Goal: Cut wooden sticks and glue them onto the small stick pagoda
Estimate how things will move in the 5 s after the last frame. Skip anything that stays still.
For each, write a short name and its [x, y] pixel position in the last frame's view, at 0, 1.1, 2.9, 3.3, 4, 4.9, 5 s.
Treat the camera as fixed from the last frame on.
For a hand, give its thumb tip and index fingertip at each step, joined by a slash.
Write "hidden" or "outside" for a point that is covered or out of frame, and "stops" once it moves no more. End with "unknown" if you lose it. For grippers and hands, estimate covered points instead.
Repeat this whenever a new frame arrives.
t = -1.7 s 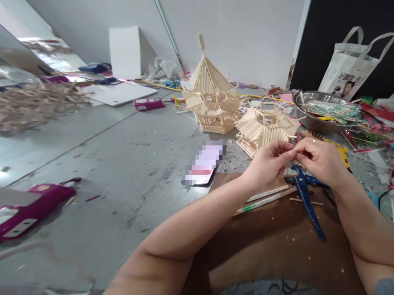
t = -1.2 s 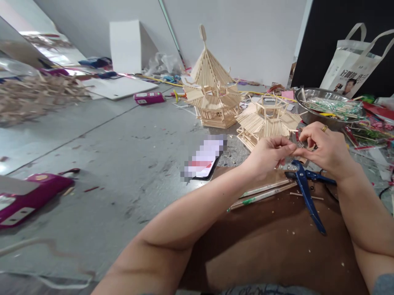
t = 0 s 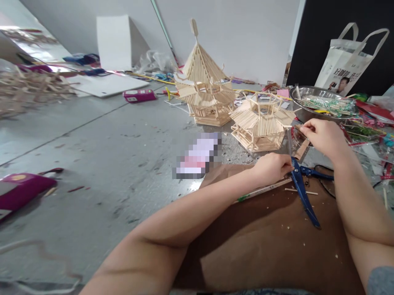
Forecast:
left hand: [292, 168]/[288, 172] [289, 152]/[286, 159] [285, 156]/[282, 161] [288, 158]/[280, 167] [284, 162]/[284, 165] [280, 136]/[286, 146] [278, 133]/[285, 148]
right hand: [299, 130]/[301, 130] [329, 124]/[318, 139] [347, 129]/[332, 137] [294, 131]/[295, 132] [280, 137]/[283, 135] [269, 152]/[275, 155] [267, 153]/[276, 158]

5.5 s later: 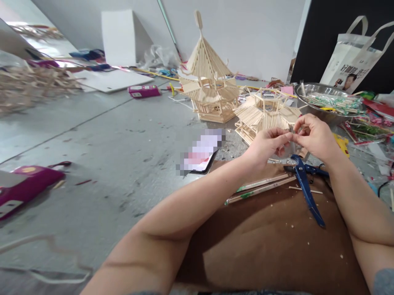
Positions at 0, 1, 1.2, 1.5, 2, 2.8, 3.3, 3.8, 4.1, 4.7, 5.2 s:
short wooden stick piece: [293, 134] [290, 147] [290, 148] [290, 151] [291, 149] hidden hidden hidden hidden hidden hidden
left hand: [292, 134]/[289, 139] [297, 147]/[287, 146] [298, 149]/[287, 147] [298, 152]/[287, 149] [299, 149]/[289, 149] [238, 90]/[242, 106] [259, 133]/[253, 139] [251, 142]/[252, 142] [242, 137]/[244, 136] [239, 137]/[246, 135] [241, 134]/[247, 131]
right hand: [285, 136]/[293, 133] [287, 145]/[288, 121] [288, 147]/[288, 122] [288, 149]/[287, 123] [288, 149]/[288, 123] [290, 138]/[293, 142] [282, 147]/[282, 134] [282, 149]/[281, 134] [283, 148]/[281, 133] [283, 147]/[282, 133] [286, 143]/[286, 130]

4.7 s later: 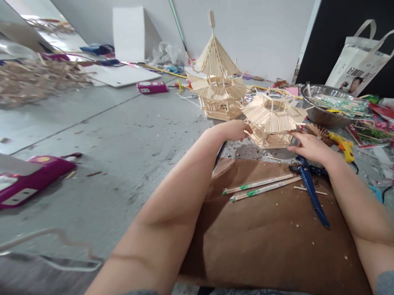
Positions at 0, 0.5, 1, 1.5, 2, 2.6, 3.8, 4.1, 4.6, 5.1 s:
small wooden stick pagoda: [273, 120] [276, 117] [279, 117] [280, 117] [280, 117] [280, 117] [279, 117] [279, 117] [283, 118] [283, 118]
short wooden stick piece: hidden hidden hidden hidden hidden hidden [251, 115] [248, 113] [268, 117] [295, 123]
left hand: [245, 136]/[251, 134] [248, 132]/[253, 130] [248, 129]/[250, 130] [253, 126]/[255, 126] [253, 124]/[253, 125] [254, 124]/[254, 125] [250, 121]/[251, 123] [247, 115]/[248, 120] [248, 104]/[251, 108] [289, 133]/[292, 122]
right hand: [289, 147]/[287, 133] [291, 143]/[292, 130] [297, 138]/[297, 131] [298, 136]/[299, 130] [288, 132]/[284, 118] [289, 131]/[282, 120] [288, 134]/[282, 122] [288, 134]/[282, 124] [312, 124]/[308, 121] [302, 129]/[297, 127]

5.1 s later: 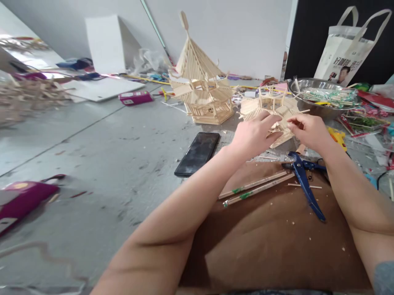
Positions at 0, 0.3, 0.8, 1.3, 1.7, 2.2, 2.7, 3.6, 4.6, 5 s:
yellow hot glue gun: [337, 137] [337, 137] [337, 137] [335, 136] [354, 120] [343, 108] [328, 123] [314, 126] [316, 124] [320, 124]
short wooden stick piece: [281, 120] [278, 123] [275, 122] [274, 120] [273, 119] [273, 120] [274, 120] [275, 121] hidden hidden
left hand: [277, 131]/[278, 119] [275, 124]/[277, 125] [272, 122]/[274, 124] [272, 121]/[273, 123] [270, 121]/[271, 124] [270, 120]/[272, 123] [271, 120]/[273, 124] [272, 121]/[274, 124] [276, 123]/[276, 124] [276, 123]/[276, 125]
right hand: [290, 125]/[285, 123] [302, 123]/[298, 122] [341, 139]/[338, 139] [334, 144]/[338, 147] [347, 132]/[350, 133] [336, 134]/[334, 121] [319, 133]/[315, 130] [304, 133]/[307, 140] [306, 130]/[308, 137] [309, 130]/[309, 136]

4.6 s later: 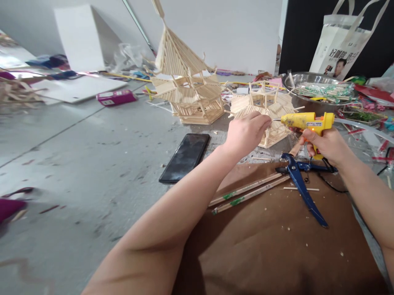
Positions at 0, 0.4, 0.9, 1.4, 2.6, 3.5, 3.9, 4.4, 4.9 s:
yellow hot glue gun: [311, 125] [314, 125] [352, 105] [329, 134] [331, 137] stops
left hand: [268, 123]/[269, 124] [269, 122]/[269, 124] [268, 122]/[269, 124] [268, 121]/[269, 124] [268, 122]/[268, 123] [235, 97]/[234, 107] [227, 123]/[226, 128] [224, 124]/[228, 110] [227, 131]/[230, 133]
right hand: [301, 130]/[303, 137] [304, 130]/[304, 136] [348, 102]/[344, 113] [331, 128]/[337, 139] [331, 129]/[338, 135] [325, 124]/[326, 123] [296, 135]/[298, 138] [296, 141]/[298, 143] [297, 142]/[295, 142]

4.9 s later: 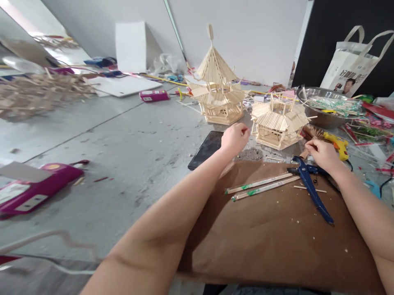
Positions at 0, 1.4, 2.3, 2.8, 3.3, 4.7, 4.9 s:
tall stick pagoda with spire: [217, 87] [217, 87] [217, 87] [216, 82] [215, 78] stops
left hand: [247, 131]/[249, 133] [260, 140]/[258, 133] [234, 119]/[231, 115] [202, 102]/[217, 102] [189, 83]/[218, 87] [191, 77]/[221, 81] [192, 78]/[221, 81]
right hand: [307, 146]/[304, 147] [294, 154]/[289, 146] [294, 154]/[293, 157] [294, 155]/[292, 158] [293, 156]/[291, 158] [280, 152]/[278, 142] [281, 152]/[280, 142]

